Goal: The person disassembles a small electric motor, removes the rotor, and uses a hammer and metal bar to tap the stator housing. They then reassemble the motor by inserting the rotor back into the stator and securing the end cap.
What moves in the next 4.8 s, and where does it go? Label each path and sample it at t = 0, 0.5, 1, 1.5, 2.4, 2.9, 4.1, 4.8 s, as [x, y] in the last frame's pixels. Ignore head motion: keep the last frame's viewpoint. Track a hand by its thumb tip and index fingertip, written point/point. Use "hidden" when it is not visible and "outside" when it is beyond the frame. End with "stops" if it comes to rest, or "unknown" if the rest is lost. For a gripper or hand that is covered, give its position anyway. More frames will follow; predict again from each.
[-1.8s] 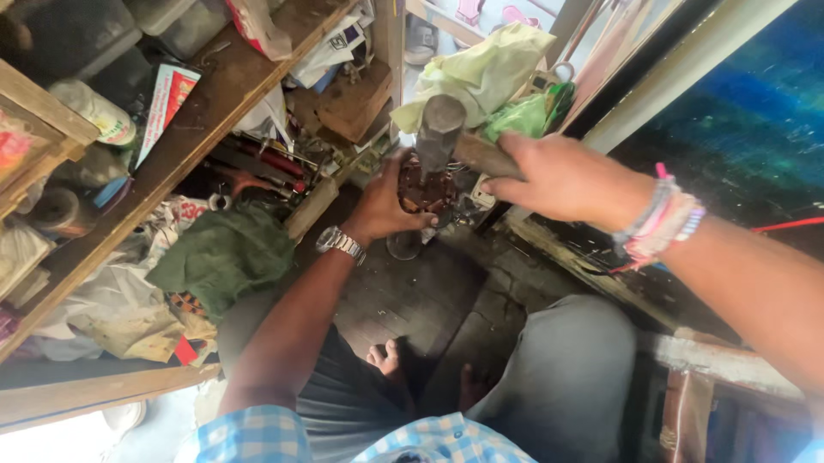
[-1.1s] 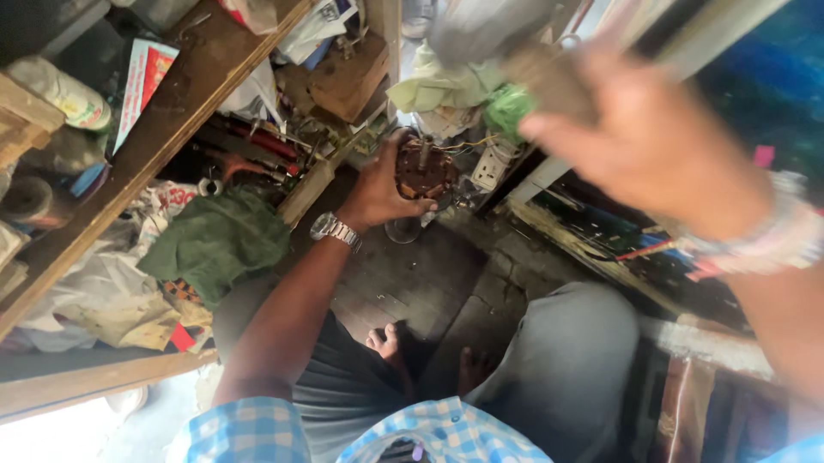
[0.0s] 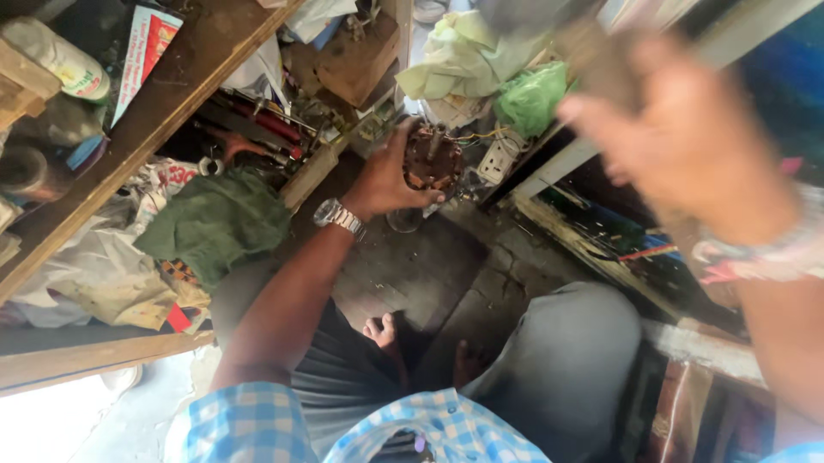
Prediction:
wooden-handled hammer: [599, 64] [566, 93] [537, 120] [516, 125] [488, 144] [496, 135] [526, 263] [432, 273]
left hand: [439, 199]/[416, 117] [443, 200]/[416, 118] [438, 200]/[413, 117] [449, 201]/[433, 115] [446, 192]/[422, 110] stops
right hand: [589, 120]/[611, 81] [560, 148]/[593, 105] [551, 168]/[579, 126] [533, 166]/[551, 133] [498, 173]/[513, 131] [492, 172]/[511, 124] [492, 285]/[494, 276] [464, 286]/[468, 280]

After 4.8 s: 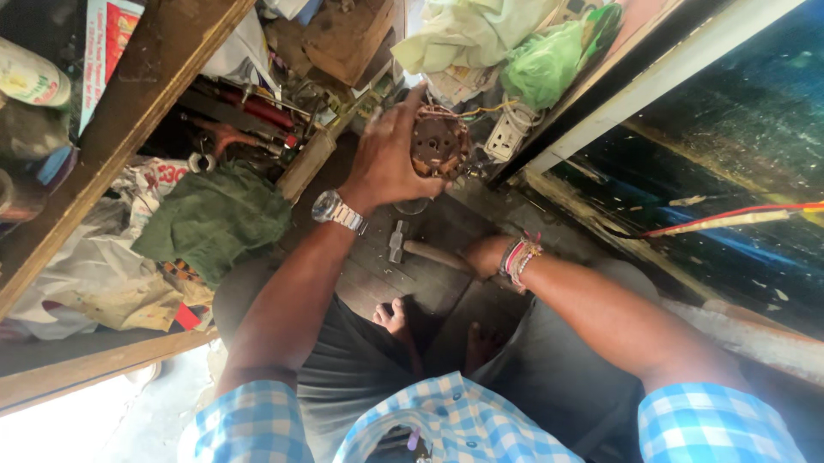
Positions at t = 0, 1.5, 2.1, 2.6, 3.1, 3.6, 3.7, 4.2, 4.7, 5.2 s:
round copper-wound motor stator: [438, 143] [304, 250] stops
wide grey metal pipe sleeve: hidden [424, 158] [428, 155] [386, 189] [381, 249] [388, 257] stops
steel motor shaft with bearing: hidden hidden [440, 136] [485, 99] [476, 111] [460, 119] [452, 116] [445, 115] [444, 123] [440, 143]
left hand: [443, 185]/[416, 81] [436, 185]/[419, 118] [444, 178]/[429, 129] [381, 210]/[381, 175] [365, 260]/[392, 240] [417, 134]/[413, 108] [414, 132]/[412, 103] [401, 127]/[402, 98] [410, 131]/[407, 101] [416, 141]/[421, 104]
right hand: [471, 268]/[475, 261] [425, 164]/[430, 127] [456, 113]/[459, 102] [534, 78]/[532, 69] [521, 91]/[519, 82] [507, 99]/[501, 98] [498, 102]/[494, 103] [486, 121]/[482, 116] [491, 121]/[487, 125] [451, 158]/[448, 158]

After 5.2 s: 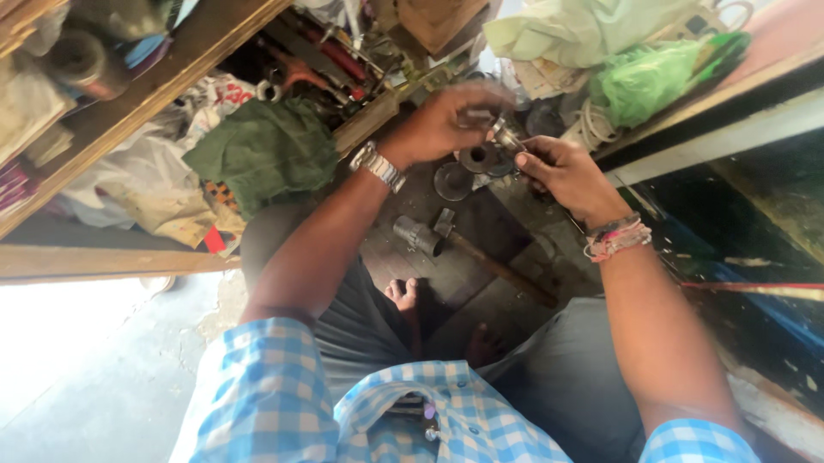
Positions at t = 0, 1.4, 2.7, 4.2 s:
steel motor shaft with bearing: [510, 139] [602, 119] [495, 137] [496, 132]
narrow dark steel tube: hidden [473, 119] [482, 153] [485, 146]
left hand: [488, 130]/[504, 94] [443, 100]/[457, 111] [359, 41]/[355, 22] [363, 65]/[361, 65]
right hand: [516, 157]/[512, 156] [579, 117]/[585, 108] [479, 157]/[495, 129] [470, 262]/[475, 246]

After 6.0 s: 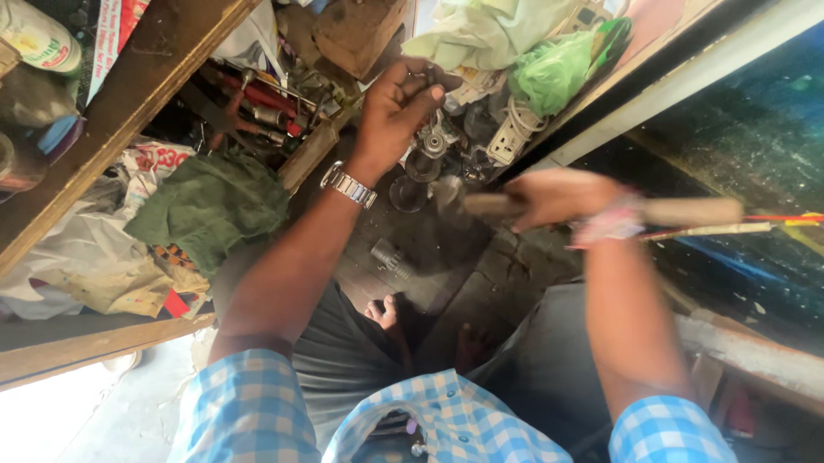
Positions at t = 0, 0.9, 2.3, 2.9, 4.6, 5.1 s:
wooden-handled hammer: [502, 205] [546, 105] [464, 236] [446, 262] stops
small metal punch: [435, 85] [444, 102] [343, 88] hidden hidden hidden
left hand: [437, 91]/[435, 73] [447, 115]/[448, 97] [351, 95]/[353, 80] [278, 83]/[279, 79] unknown
right hand: [529, 229]/[519, 208] [528, 125]/[553, 75] [443, 257]/[449, 233] [459, 266]/[457, 254] [466, 125]/[494, 69] [409, 165]/[421, 132]

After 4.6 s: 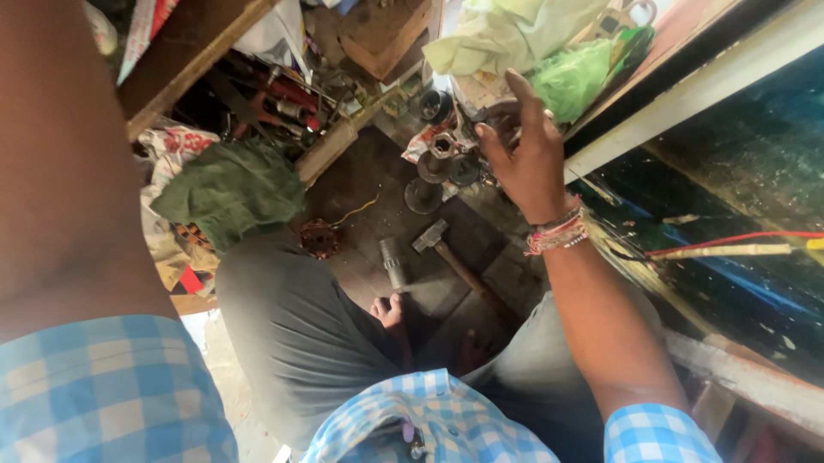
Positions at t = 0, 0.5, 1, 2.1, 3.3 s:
narrow dark steel tube: [440, 152] [439, 155] [471, 155] [458, 145] [433, 206]
right hand: [481, 128]/[511, 73] [425, 166]/[439, 134] [476, 132]/[489, 126] [466, 137]/[480, 118] [484, 151]/[476, 146]

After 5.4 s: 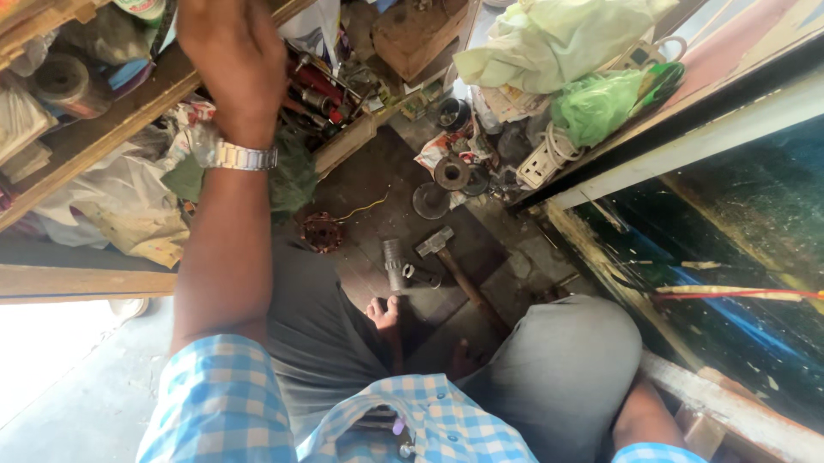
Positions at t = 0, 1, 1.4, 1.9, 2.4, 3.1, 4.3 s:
steel motor shaft with bearing: hidden hidden [457, 190] [389, 142] [324, 96] [430, 160] [429, 172]
long flat metal file: [298, 79] [298, 79] [298, 79] [298, 79] [309, 68] [371, 91] [469, 114]
left hand: [267, 8]/outside [306, 73]/[263, 60] [371, 113]/[377, 116] [420, 148]/[419, 147] [346, 87]/[333, 79] [413, 181]/[417, 181] [439, 173]/[426, 172]
right hand: [536, 307]/[544, 301] [526, 250]/[531, 240] [490, 157]/[491, 163] [476, 155]/[476, 139] [450, 180]/[457, 151] [393, 167]/[380, 175] [486, 196]/[493, 176]

